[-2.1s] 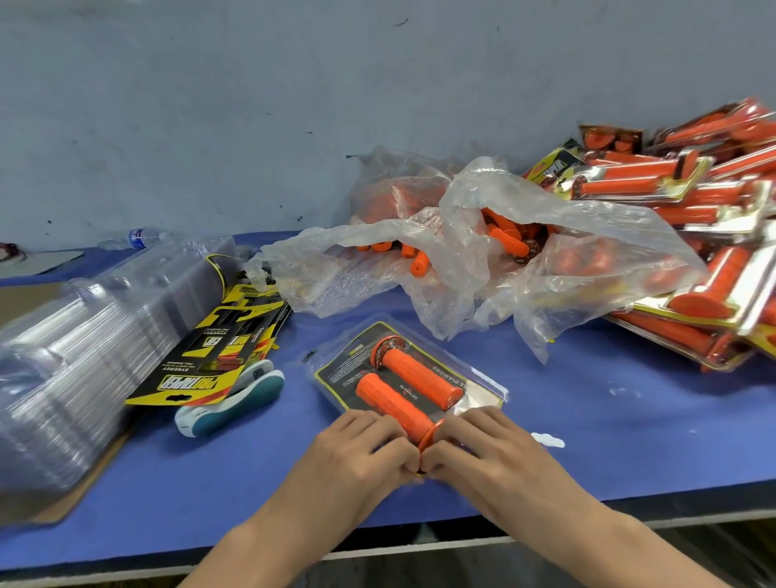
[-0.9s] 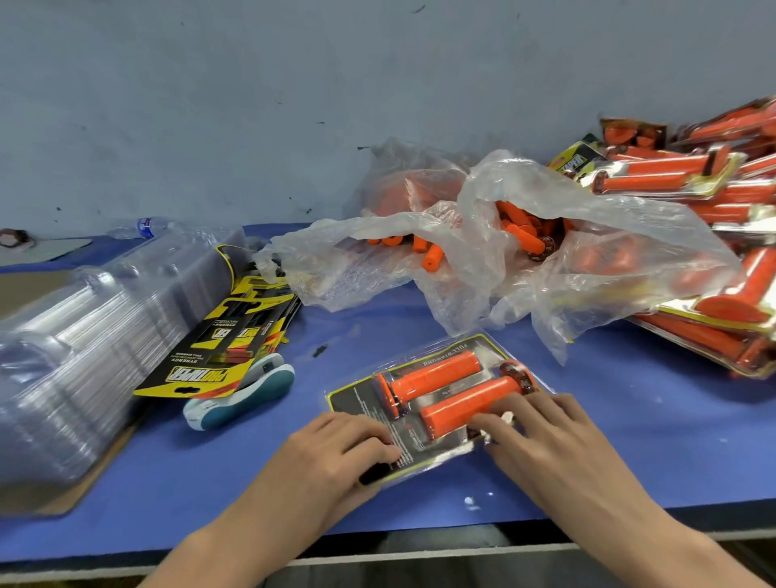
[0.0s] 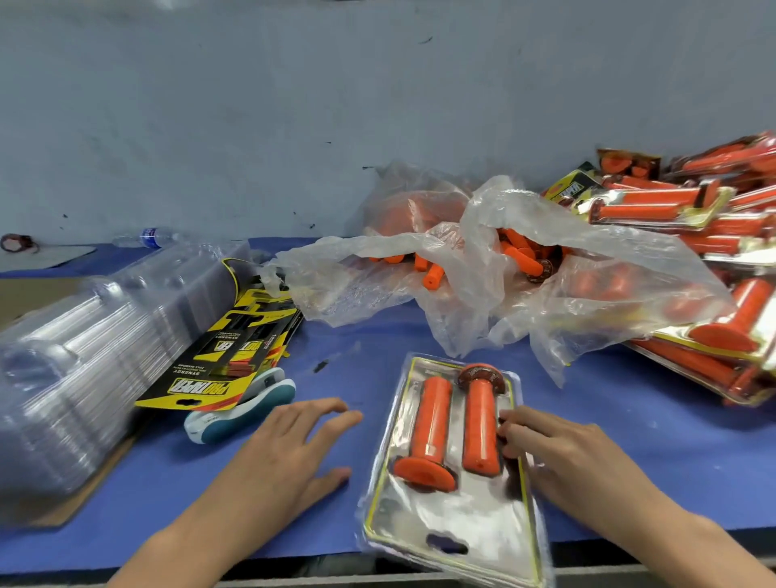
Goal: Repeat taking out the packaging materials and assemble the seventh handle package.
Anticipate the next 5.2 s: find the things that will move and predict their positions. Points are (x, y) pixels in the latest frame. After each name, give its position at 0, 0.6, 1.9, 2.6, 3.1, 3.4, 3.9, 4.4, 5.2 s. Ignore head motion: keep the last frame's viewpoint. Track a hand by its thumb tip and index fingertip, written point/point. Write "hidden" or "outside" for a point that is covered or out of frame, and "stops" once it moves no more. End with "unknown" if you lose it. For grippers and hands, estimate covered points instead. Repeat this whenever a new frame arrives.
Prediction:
blister pack of orange handle grips: (455, 467) (452, 444) (422, 395) (426, 415) (421, 408) (422, 416) (423, 424) (426, 398) (440, 379)
left hand: (349, 474)/(356, 419) (347, 413)/(353, 417) (378, 431)/(368, 435) (354, 414)/(352, 414) (411, 447)/(428, 454) (427, 467)/(440, 468) (407, 465)/(400, 469) (360, 296)/(381, 314) (378, 322)/(409, 363)
right hand: (544, 479)/(515, 462) (564, 389)/(491, 369) (508, 436)/(507, 446) (489, 450)/(475, 442) (509, 454)/(464, 441) (488, 469)/(461, 442) (499, 456)/(456, 438) (511, 294)/(453, 310) (519, 356)/(470, 388)

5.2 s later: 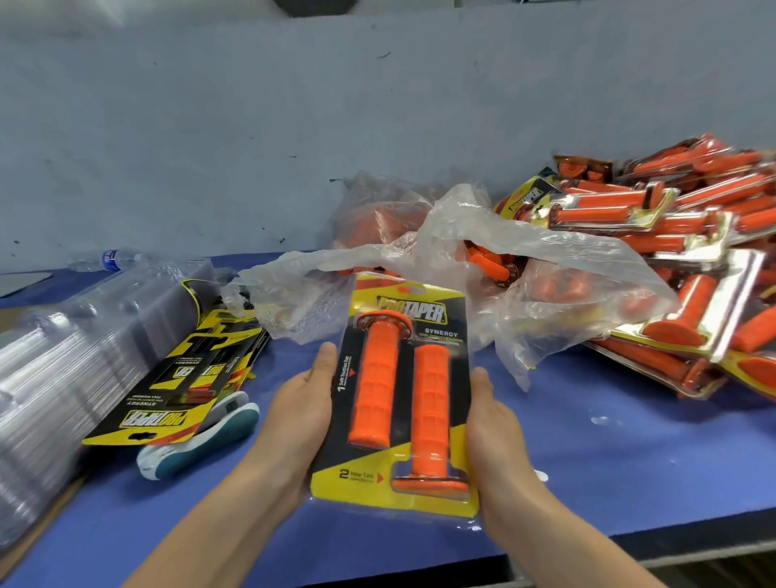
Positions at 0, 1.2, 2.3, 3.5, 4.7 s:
blister pack of orange handle grips: (400, 394) (411, 421) (407, 465) (398, 421) (395, 415)
left hand: (334, 340)/(368, 380) (421, 463)/(415, 480) (372, 522)/(387, 513) (325, 456)/(309, 457) (402, 447)/(393, 440)
right hand: (478, 365)/(433, 400) (456, 447)/(442, 475) (432, 420)/(466, 442) (483, 466)/(484, 469) (437, 467)/(445, 465)

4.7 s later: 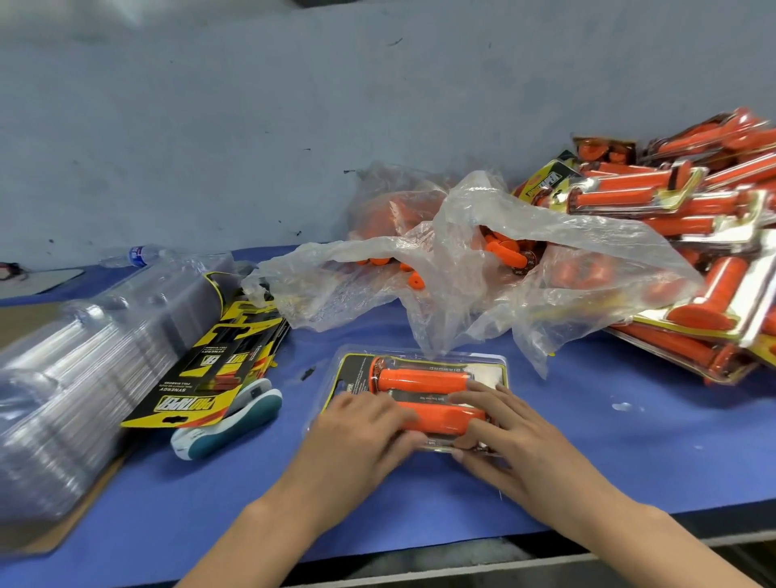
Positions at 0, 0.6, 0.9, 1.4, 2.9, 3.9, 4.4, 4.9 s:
blister pack of orange handle grips: (412, 400) (412, 399) (420, 395) (420, 390) (423, 394) (427, 390) (414, 398) (430, 399)
teal and white stapler: (227, 423) (268, 367) (320, 467) (399, 471) (423, 482) (279, 414) (246, 428) (246, 428)
left hand: (420, 431)/(411, 424) (283, 369)/(276, 360) (350, 399)/(363, 440) (424, 412)/(423, 441) (451, 422)/(461, 469) (300, 420)/(259, 406) (411, 437)/(429, 434) (370, 432)/(359, 438)
right hand: (455, 450)/(462, 449) (458, 454)/(463, 454) (455, 447)/(462, 445) (451, 441)/(460, 437) (447, 468)/(436, 411) (455, 448)/(447, 436) (459, 453)/(470, 454) (540, 431)/(519, 408)

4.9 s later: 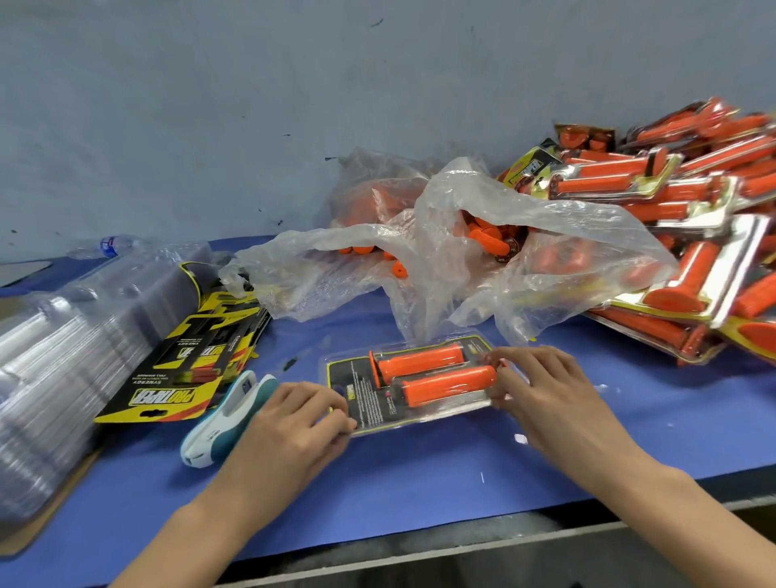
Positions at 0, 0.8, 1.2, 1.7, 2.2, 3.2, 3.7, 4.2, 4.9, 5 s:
blister pack of orange handle grips: (412, 386) (414, 460) (416, 389) (430, 385) (389, 386) (389, 383) (387, 383) (387, 389) (382, 389) (381, 388)
left hand: (352, 420)/(341, 427) (325, 414)/(336, 406) (367, 418)/(358, 411) (390, 425)/(379, 429) (335, 423)/(327, 424) (349, 416)/(347, 414) (349, 407)/(335, 411) (344, 407)/(331, 416) (330, 403)/(322, 412) (331, 402)/(323, 411)
right hand: (521, 414)/(500, 393) (507, 402)/(437, 407) (423, 458)/(421, 424) (420, 422)/(411, 430) (476, 407)/(481, 419) (454, 422)/(443, 421) (451, 427)/(438, 423) (493, 422)/(430, 386) (463, 435)/(432, 380) (444, 460)/(425, 412)

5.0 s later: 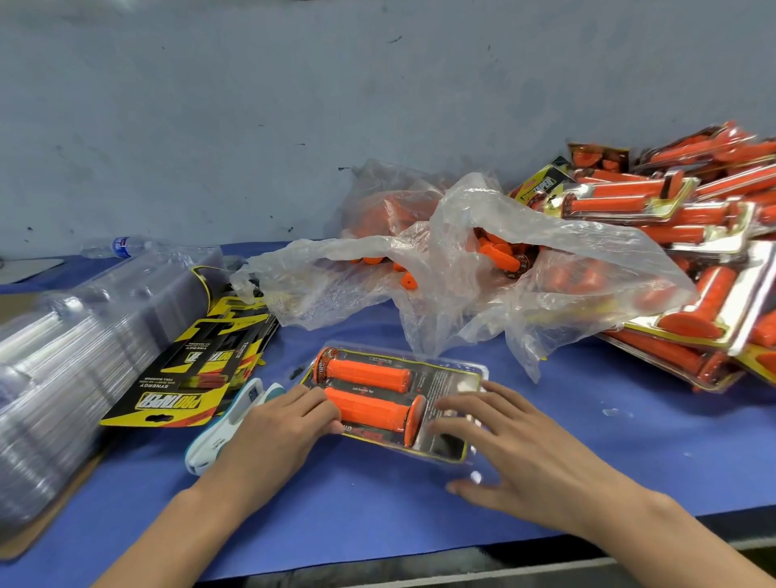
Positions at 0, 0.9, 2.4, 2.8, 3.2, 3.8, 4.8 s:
blister pack of orange handle grips: (390, 402) (384, 399) (382, 389) (384, 391) (385, 393) (385, 392) (396, 358)
teal and white stapler: (227, 426) (227, 426) (367, 478) (387, 470) (391, 473) (373, 474) (213, 425)
left hand: (340, 415)/(331, 424) (362, 430)/(355, 434) (389, 413)/(406, 485) (423, 414)/(434, 463) (427, 417)/(439, 465) (413, 415)/(417, 471) (326, 314)/(361, 339)
right hand: (453, 480)/(435, 430) (444, 454)/(438, 442) (434, 443)/(424, 439) (432, 441)/(443, 449) (427, 450)/(438, 429) (420, 450)/(418, 421) (477, 308)/(442, 301)

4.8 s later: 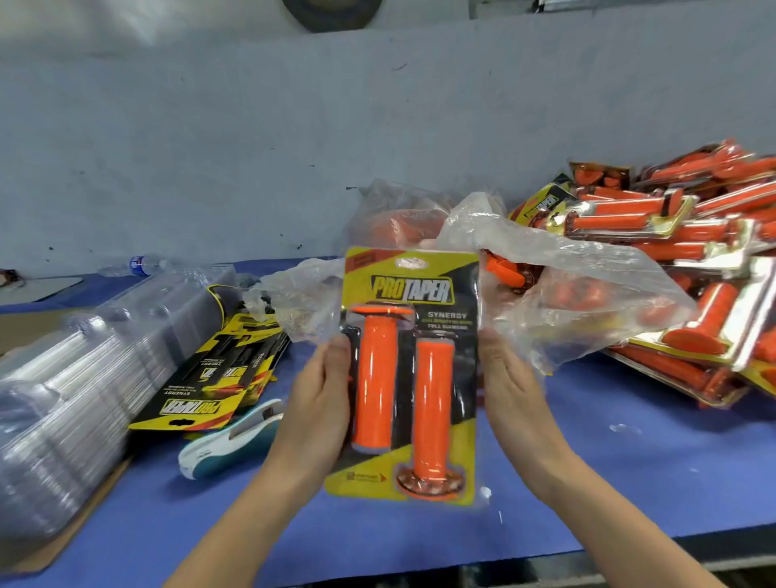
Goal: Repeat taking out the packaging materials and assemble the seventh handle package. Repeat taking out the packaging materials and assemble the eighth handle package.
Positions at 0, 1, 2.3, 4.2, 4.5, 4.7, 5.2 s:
blister pack of orange handle grips: (406, 376) (442, 411) (437, 452) outside outside hidden hidden
left hand: (339, 334)/(373, 357) (346, 342)/(385, 352) (375, 346)/(410, 368) (668, 269)/(653, 253) (475, 292)/(476, 283) (421, 305)/(433, 304) (302, 332)/(305, 336)
right hand: (483, 327)/(450, 321) (510, 339)/(465, 366) (490, 331)/(455, 354) unknown

